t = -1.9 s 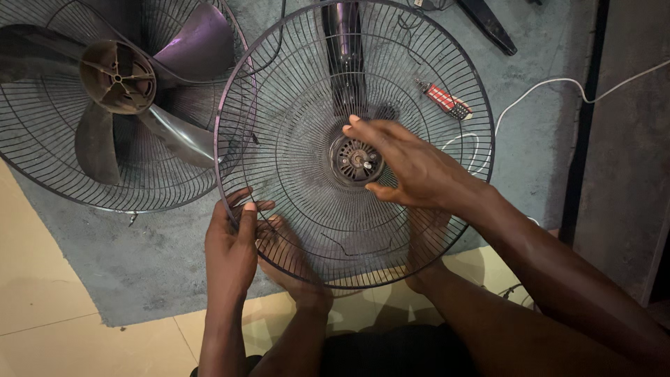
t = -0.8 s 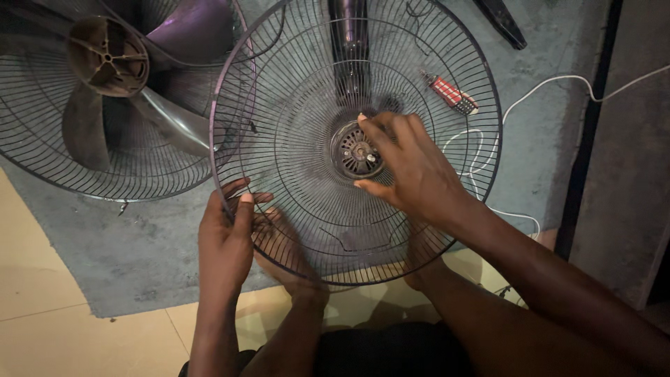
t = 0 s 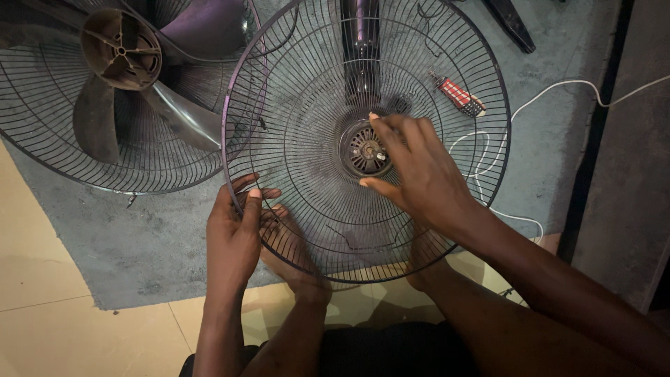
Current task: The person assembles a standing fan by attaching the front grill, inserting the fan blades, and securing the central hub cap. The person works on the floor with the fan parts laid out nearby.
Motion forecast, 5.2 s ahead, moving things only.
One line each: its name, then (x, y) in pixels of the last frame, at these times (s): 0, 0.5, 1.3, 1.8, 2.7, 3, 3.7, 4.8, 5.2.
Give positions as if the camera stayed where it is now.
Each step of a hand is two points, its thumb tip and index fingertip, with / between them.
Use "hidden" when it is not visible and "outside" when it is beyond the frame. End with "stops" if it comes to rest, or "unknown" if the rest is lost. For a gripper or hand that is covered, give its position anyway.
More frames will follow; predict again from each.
black plastic locking ring: (370, 150) (370, 150) (370, 149) (374, 146) (411, 129) (375, 151) stops
right hand: (366, 187)/(375, 114) (367, 190)/(371, 114) (370, 189)/(372, 118) (390, 188)/(385, 113) (410, 170)/(414, 87) (378, 193)/(372, 115) (378, 187)/(359, 119) (365, 190)/(379, 111) (386, 184)/(361, 126)

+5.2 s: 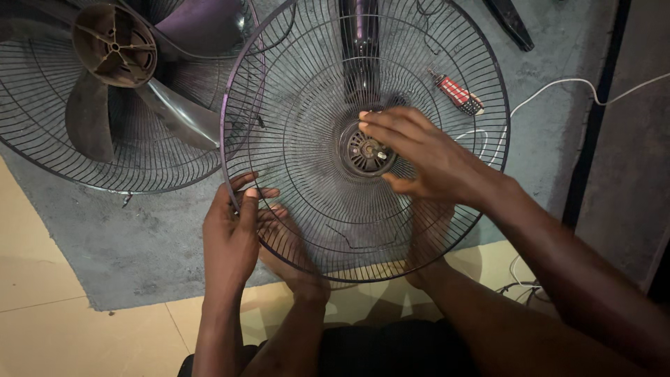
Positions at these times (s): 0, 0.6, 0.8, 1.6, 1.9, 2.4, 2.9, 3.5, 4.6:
right hand: (385, 183)/(360, 125) (361, 185)/(370, 104) (371, 188)/(372, 109) (374, 183)/(359, 116) (381, 183)/(358, 118) (376, 181)/(369, 104) (374, 184)/(378, 112) (364, 186)/(379, 106) (359, 186)/(378, 112)

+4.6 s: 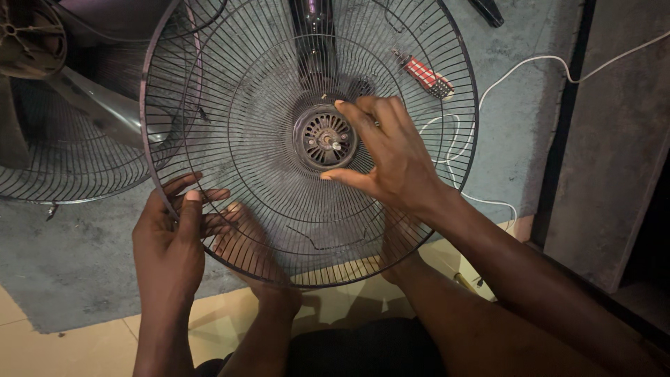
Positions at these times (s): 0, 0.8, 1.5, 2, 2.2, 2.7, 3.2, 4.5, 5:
left hand: (193, 191)/(198, 178) (191, 197)/(191, 182) (285, 187)/(280, 166) (307, 142)/(298, 129) (305, 140)/(299, 138) (305, 147)/(302, 151) (337, 179)/(301, 115) (340, 175)/(299, 119) (319, 174)/(294, 114)
right hand: (326, 184)/(342, 101) (332, 185)/(331, 103) (346, 180)/(337, 103) (347, 180)/(345, 102) (347, 176)/(342, 103) (355, 172)/(332, 106) (351, 178)/(334, 104) (352, 173)/(335, 107) (336, 182)/(353, 104)

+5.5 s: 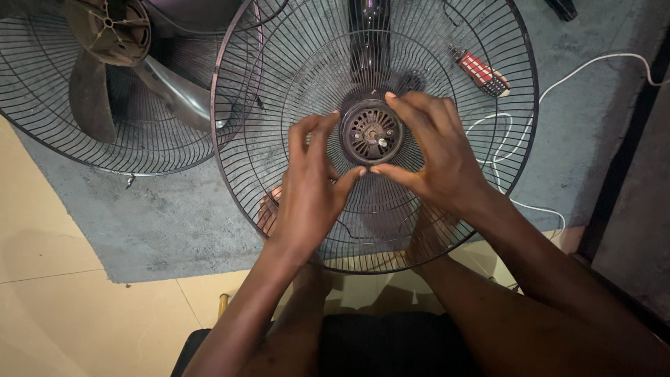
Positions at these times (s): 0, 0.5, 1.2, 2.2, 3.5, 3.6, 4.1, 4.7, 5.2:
left hand: (359, 172)/(335, 112) (362, 172)/(336, 122) (351, 168)/(341, 117) (346, 165)/(336, 117) (351, 172)/(336, 117) (353, 171)/(336, 119) (359, 173)/(333, 121) (362, 168)/(329, 131) (361, 172)/(334, 120)
right hand: (375, 176)/(392, 97) (375, 185)/(386, 100) (378, 179)/(379, 98) (360, 176)/(398, 108) (372, 185)/(391, 101) (374, 177)/(381, 98) (384, 166)/(384, 91) (395, 157)/(373, 124) (391, 175)/(384, 110)

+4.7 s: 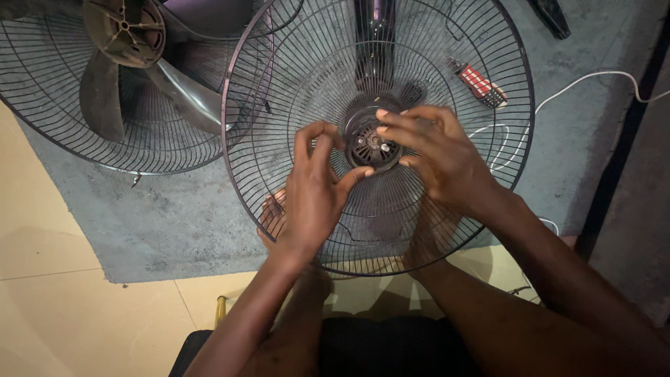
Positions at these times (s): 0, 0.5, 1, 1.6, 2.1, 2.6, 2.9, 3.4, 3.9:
black plastic locking ring: (375, 142) (377, 141) (377, 142) (376, 142) (377, 141) (377, 142) (376, 144) (381, 148) (380, 172)
left hand: (369, 172)/(338, 136) (368, 176)/(344, 125) (368, 177)/(345, 128) (369, 177)/(346, 128) (367, 174)/(353, 121) (368, 175)/(353, 121) (369, 178)/(353, 122) (373, 183)/(357, 121) (330, 152)/(308, 98)
right hand: (400, 163)/(381, 130) (397, 180)/(392, 118) (393, 177)/(391, 118) (384, 184)/(388, 111) (384, 182)/(388, 113) (385, 180)/(390, 116) (383, 182)/(391, 116) (389, 188)/(397, 116) (421, 155)/(433, 102)

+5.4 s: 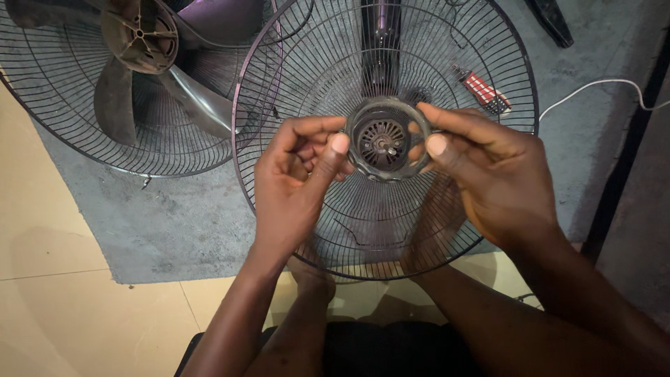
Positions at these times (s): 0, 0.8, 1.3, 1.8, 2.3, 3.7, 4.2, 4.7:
black plastic locking ring: (387, 139) (390, 158) (393, 149) (385, 148) (379, 145) stops
left hand: (342, 144)/(341, 121) (344, 142)/(345, 166) (348, 144)/(351, 156) (352, 163)/(357, 127) (368, 176)/(355, 131) (365, 176)/(357, 122) (363, 175)/(357, 120) (361, 167)/(353, 116)
right hand: (435, 147)/(425, 111) (439, 136)/(417, 163) (447, 133)/(418, 159) (416, 174)/(413, 141) (407, 170)/(403, 137) (384, 186)/(399, 115) (386, 187)/(392, 113) (373, 185)/(410, 123)

